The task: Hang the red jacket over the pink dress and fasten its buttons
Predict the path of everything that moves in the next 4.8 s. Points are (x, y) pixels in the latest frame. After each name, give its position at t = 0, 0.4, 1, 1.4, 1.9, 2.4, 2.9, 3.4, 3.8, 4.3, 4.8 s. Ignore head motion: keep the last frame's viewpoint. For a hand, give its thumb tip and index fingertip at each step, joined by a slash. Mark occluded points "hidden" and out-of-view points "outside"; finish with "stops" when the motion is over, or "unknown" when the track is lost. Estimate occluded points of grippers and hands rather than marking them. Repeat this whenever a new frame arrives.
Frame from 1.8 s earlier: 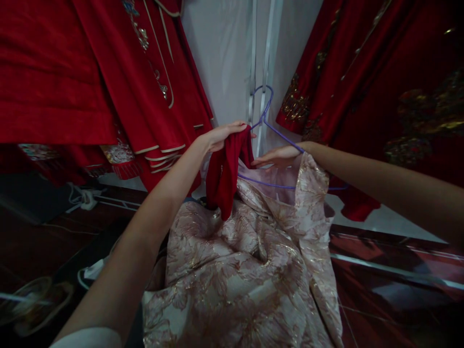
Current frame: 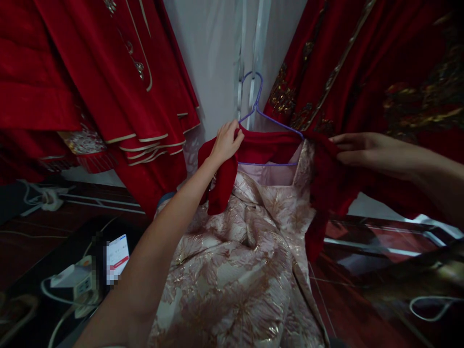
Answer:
short red jacket with flower buttons: (267, 155) (263, 151) (261, 156) (258, 157) (258, 156) (260, 156) (260, 156) (261, 161) (262, 162) stops
left hand: (246, 131)/(242, 133) (232, 137)/(228, 138) (253, 171)/(255, 162) (253, 168)/(248, 162) (256, 172)/(254, 169) (259, 170)/(260, 169) (262, 168)/(262, 167) (269, 190)/(268, 184) (288, 185)/(282, 181) (303, 159)/(301, 165) (251, 153)/(253, 156)
right hand: (329, 155)/(325, 146) (318, 132)/(310, 140) (253, 156)/(255, 162) (262, 168)/(261, 161) (260, 168)/(261, 163) (263, 167)/(262, 158) (264, 169)/(261, 157) (301, 178)/(300, 181) (317, 184)/(313, 184) (343, 174)/(338, 173) (289, 195)/(307, 159)

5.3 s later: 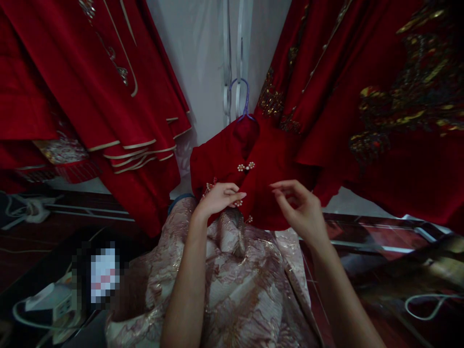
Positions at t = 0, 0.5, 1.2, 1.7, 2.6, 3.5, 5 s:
left hand: (245, 193)/(242, 196) (253, 198)/(249, 199) (220, 186)/(215, 182) (216, 178)/(218, 181) (211, 192)/(213, 188) (218, 201)/(213, 199) (227, 212)/(228, 209)
right hand: (277, 193)/(273, 184) (247, 205)/(253, 195) (245, 207)/(242, 200) (226, 187)/(224, 182) (236, 193)/(234, 186) (244, 211)/(243, 208) (236, 206)/(236, 203)

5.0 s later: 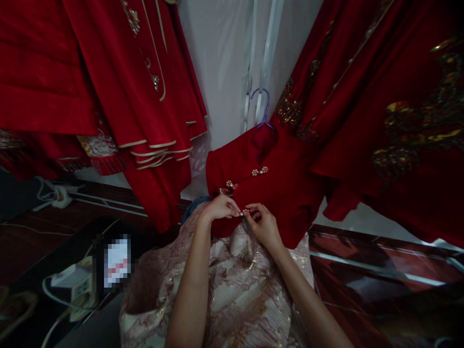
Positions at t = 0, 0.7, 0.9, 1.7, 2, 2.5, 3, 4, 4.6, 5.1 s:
left hand: (239, 216)/(240, 213) (246, 217)/(241, 210) (246, 214)/(243, 210) (244, 220)/(244, 214) (245, 224)/(243, 216) (249, 222)/(244, 213) (249, 208)/(244, 207) (232, 184)/(235, 186) (237, 189)/(238, 189) (263, 175)/(265, 168)
right hand: (249, 211)/(248, 208) (255, 212)/(253, 210) (255, 213)/(254, 210) (249, 219)/(250, 215) (249, 219)/(248, 216) (249, 215)/(248, 214) (252, 212)/(250, 212) (251, 219)/(249, 219) (251, 220)/(250, 220) (269, 232)/(266, 231)

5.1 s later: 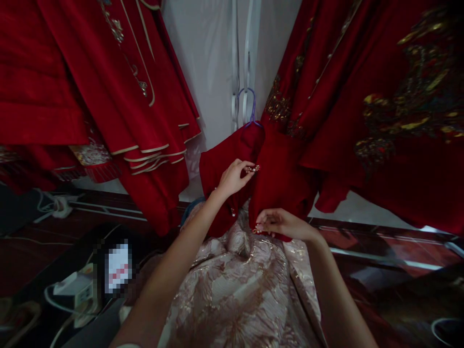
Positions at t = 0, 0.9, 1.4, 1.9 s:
short red jacket with flower buttons: (255, 180) (255, 181) (252, 170) (256, 155)
left hand: (253, 173)/(255, 165) (259, 170)/(258, 172) (237, 163)/(233, 172) unknown
right hand: (260, 228)/(258, 226) (271, 194)/(268, 193) (254, 153)/(271, 153) (292, 139)/(297, 150)

